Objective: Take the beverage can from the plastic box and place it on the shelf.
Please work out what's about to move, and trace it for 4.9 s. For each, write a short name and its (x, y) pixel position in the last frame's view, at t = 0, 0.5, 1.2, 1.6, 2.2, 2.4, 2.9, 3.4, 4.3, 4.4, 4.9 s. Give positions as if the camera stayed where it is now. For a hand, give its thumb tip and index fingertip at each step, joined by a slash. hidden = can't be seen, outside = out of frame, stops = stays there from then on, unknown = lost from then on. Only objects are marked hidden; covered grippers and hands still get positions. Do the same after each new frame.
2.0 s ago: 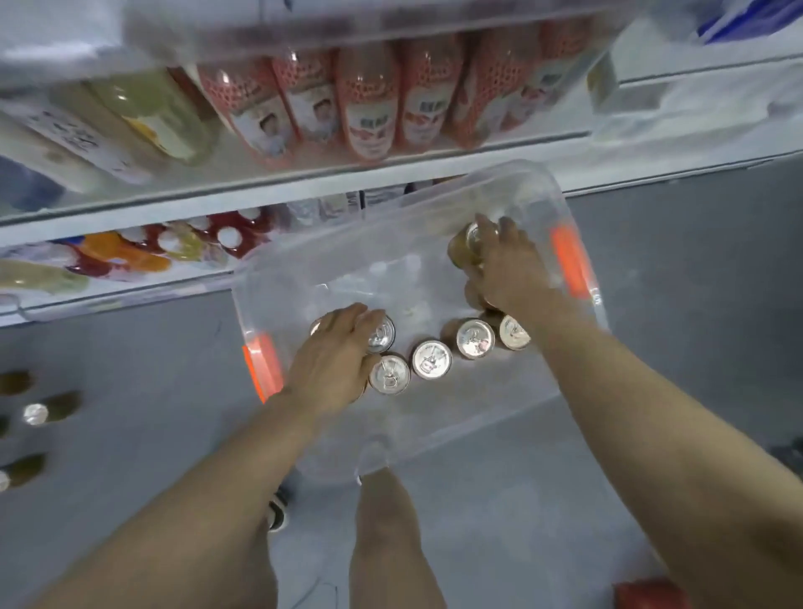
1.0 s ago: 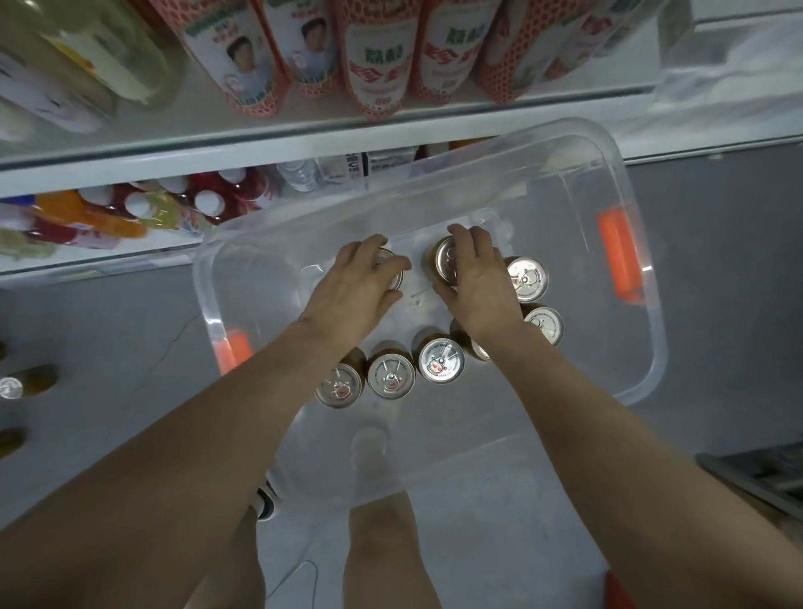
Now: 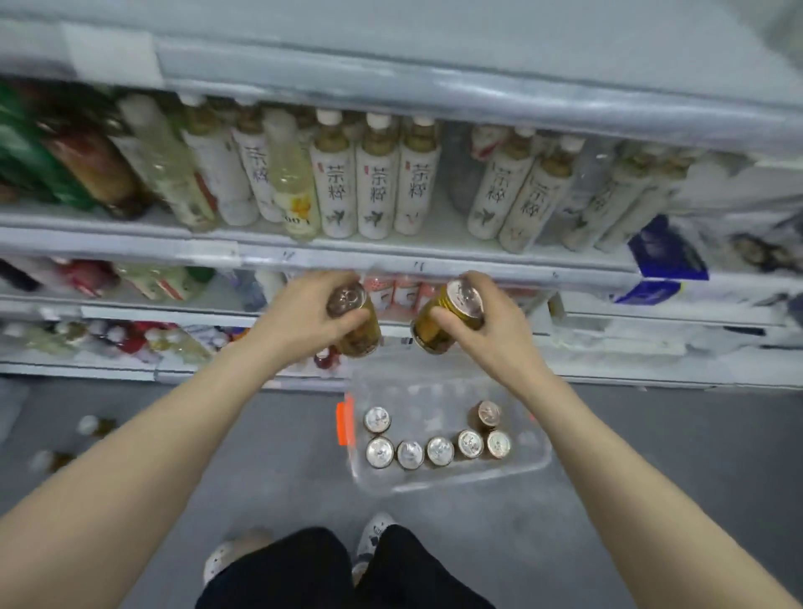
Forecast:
gold beverage can: (354, 319) (219, 127) outside outside outside outside outside stops
gold beverage can: (448, 315) (362, 112) outside outside outside outside outside stops
gold beverage can: (410, 455) (410, 455) (410, 455) (410, 455) (410, 455) (410, 455) (410, 455) (410, 455) (417, 454) (417, 457) (421, 442)
gold beverage can: (439, 451) (439, 451) (439, 451) (439, 451) (439, 451) (439, 451) (439, 451) (439, 451) (435, 439) (441, 420) (448, 405)
left hand: (367, 313)/(358, 283) (203, 65)/(195, 22) outside outside outside outside outside (386, 287)/(392, 260) (410, 473)/(421, 441) (407, 482)/(418, 446) (415, 457)/(423, 425)
right hand: (435, 311)/(460, 278) (333, 83)/(359, 30) outside outside outside outside outside (474, 300)/(477, 262) (439, 448)/(437, 423) (443, 430)/(444, 406) (445, 418)/(449, 390)

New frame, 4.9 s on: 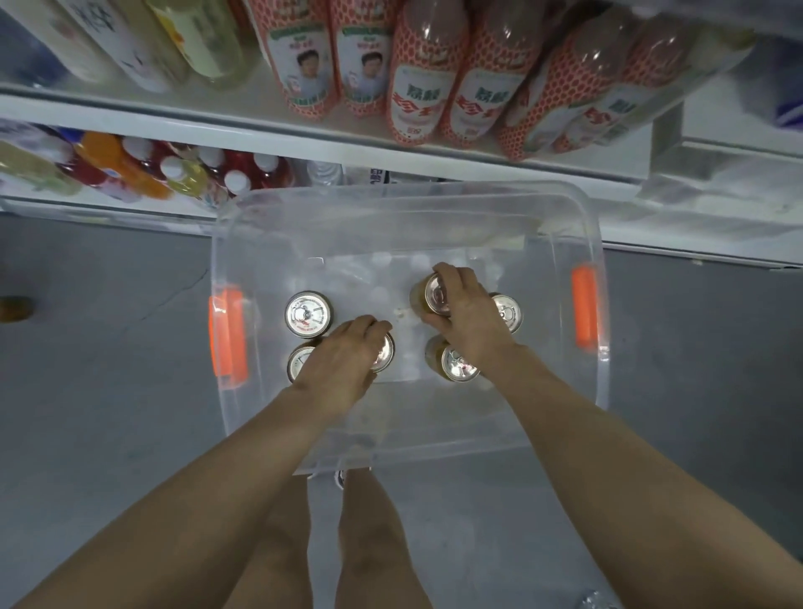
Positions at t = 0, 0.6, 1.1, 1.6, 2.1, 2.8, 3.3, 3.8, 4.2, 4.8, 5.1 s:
gold beverage can: (309, 314) (309, 314) (309, 314) (309, 314) (309, 314) (309, 314) (309, 314) (309, 314) (309, 314) (378, 324) (396, 333)
left hand: (367, 375)/(386, 327) (261, 366)/(211, 194) unknown
right hand: (425, 316)/(437, 270) (518, 222)/(587, 147) unknown

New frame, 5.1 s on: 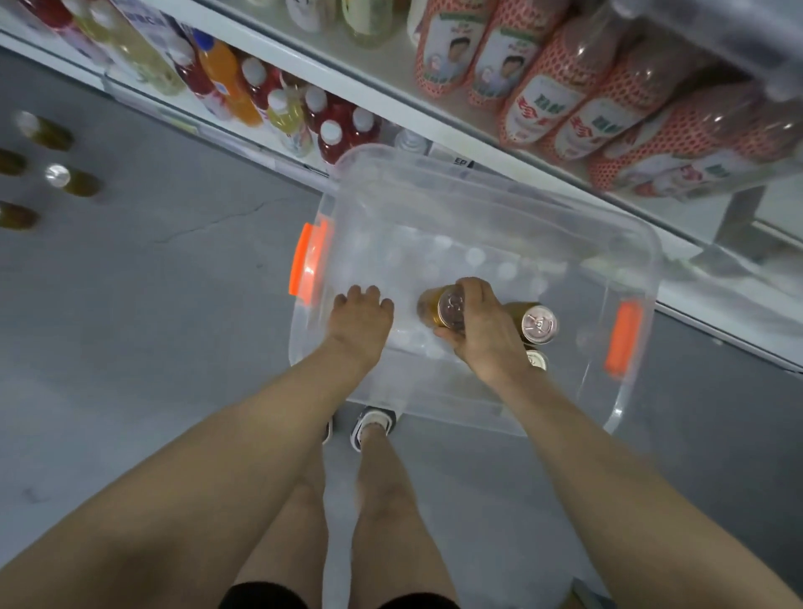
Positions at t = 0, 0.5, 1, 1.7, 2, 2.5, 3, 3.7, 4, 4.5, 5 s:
gold beverage can: (375, 314) (407, 302) (522, 100) hidden hidden hidden hidden hidden hidden hidden hidden
gold beverage can: (444, 309) (498, 302) hidden hidden hidden hidden hidden hidden hidden hidden hidden
left hand: (366, 335)/(376, 298) (399, 322)/(397, 275) (663, 201)/outside unknown
right hand: (437, 331)/(459, 288) (478, 318)/(509, 269) unknown

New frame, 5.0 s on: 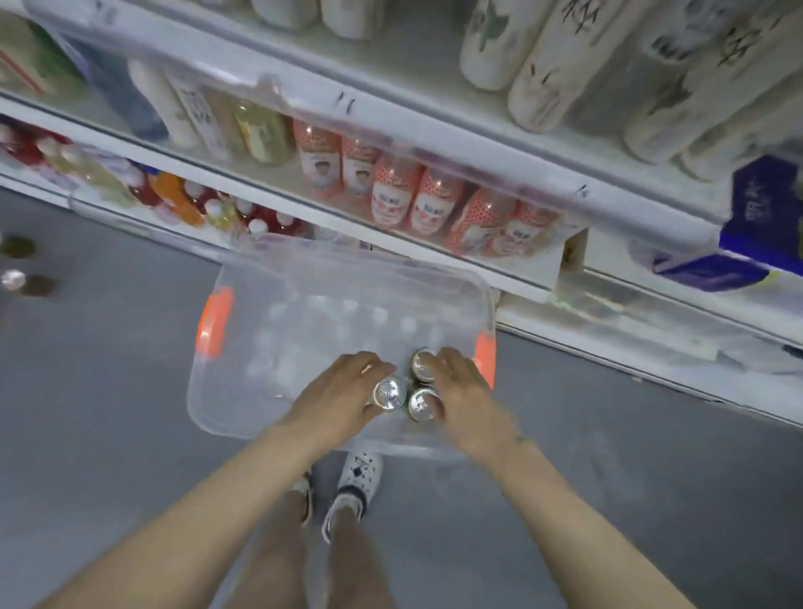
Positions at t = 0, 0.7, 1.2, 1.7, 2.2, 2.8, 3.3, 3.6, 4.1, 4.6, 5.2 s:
gold beverage can: (389, 393) (381, 382) (310, 333) (2, 91) hidden hidden hidden hidden hidden hidden hidden
gold beverage can: (424, 365) (414, 363) (412, 347) (469, 199) hidden hidden hidden hidden hidden hidden hidden
left hand: (383, 401)/(396, 359) (376, 401)/(383, 362) (339, 357)/(304, 301) (70, 120)/outside unknown
right hand: (434, 402)/(422, 359) (412, 374)/(418, 342) (407, 358)/(427, 319) (458, 147)/(493, 60) unknown

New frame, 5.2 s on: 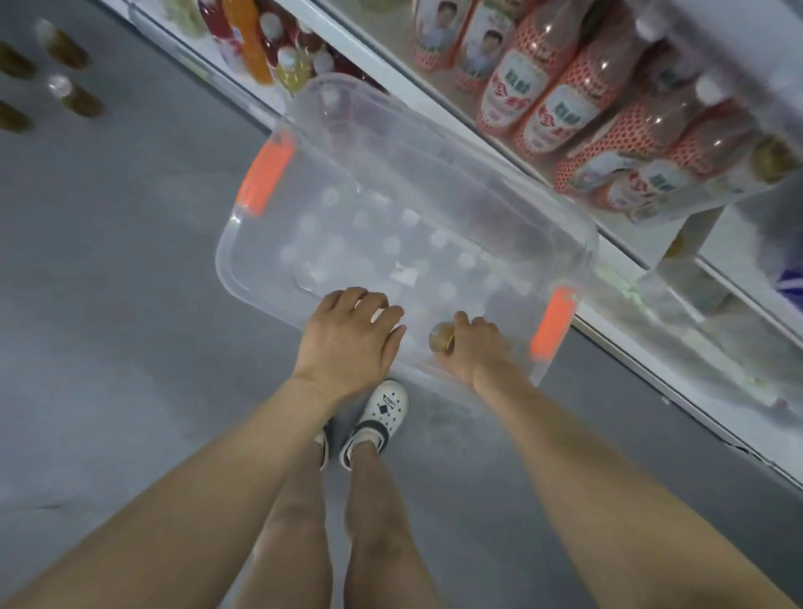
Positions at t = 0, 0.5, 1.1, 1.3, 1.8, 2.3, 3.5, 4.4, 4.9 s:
gold beverage can: (444, 339) (568, 301) hidden hidden hidden hidden hidden hidden hidden
left hand: (398, 319)/(391, 315) (432, 273)/(421, 235) unknown
right hand: (439, 346)/(459, 323) (559, 334)/(594, 253) unknown

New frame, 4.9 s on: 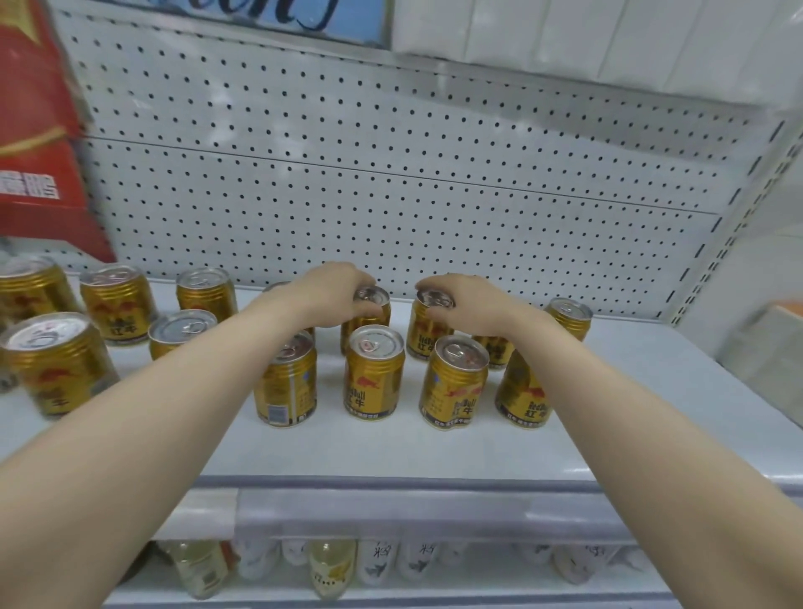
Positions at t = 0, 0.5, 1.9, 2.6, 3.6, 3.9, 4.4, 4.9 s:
gold beverage can: (279, 293) (279, 293) (279, 293) (279, 293) (269, 308) stops
gold beverage can: (365, 314) (348, 320) stops
gold beverage can: (286, 380) (286, 380) (251, 380) (255, 372) (281, 369) (281, 369) (265, 374) (248, 374)
gold beverage can: (374, 370) (370, 373) (374, 387) (374, 387) (374, 387) (374, 387) (363, 375) (333, 393)
gold beverage can: (454, 380) (453, 380) (416, 377) stops
gold beverage can: (183, 333) (183, 333) (205, 359) (188, 364) (178, 370) stops
gold beverage can: (206, 291) (206, 291) (206, 291) (206, 291) (189, 302) (164, 300) stops
left hand: (381, 306)/(373, 276) (408, 366)/(390, 318) (192, 360)/(224, 303) (170, 366)/(211, 314) (216, 294)/(226, 260) (203, 277)/(217, 240) (274, 358)/(280, 331) (112, 319)/(131, 278)
right hand: (428, 308)/(417, 282) (437, 370)/(441, 350) (261, 370)/(252, 312) (210, 355)/(267, 317) (256, 289)/(293, 271) (268, 281)/(296, 263) (341, 362)/(349, 317) (257, 304)/(264, 262)

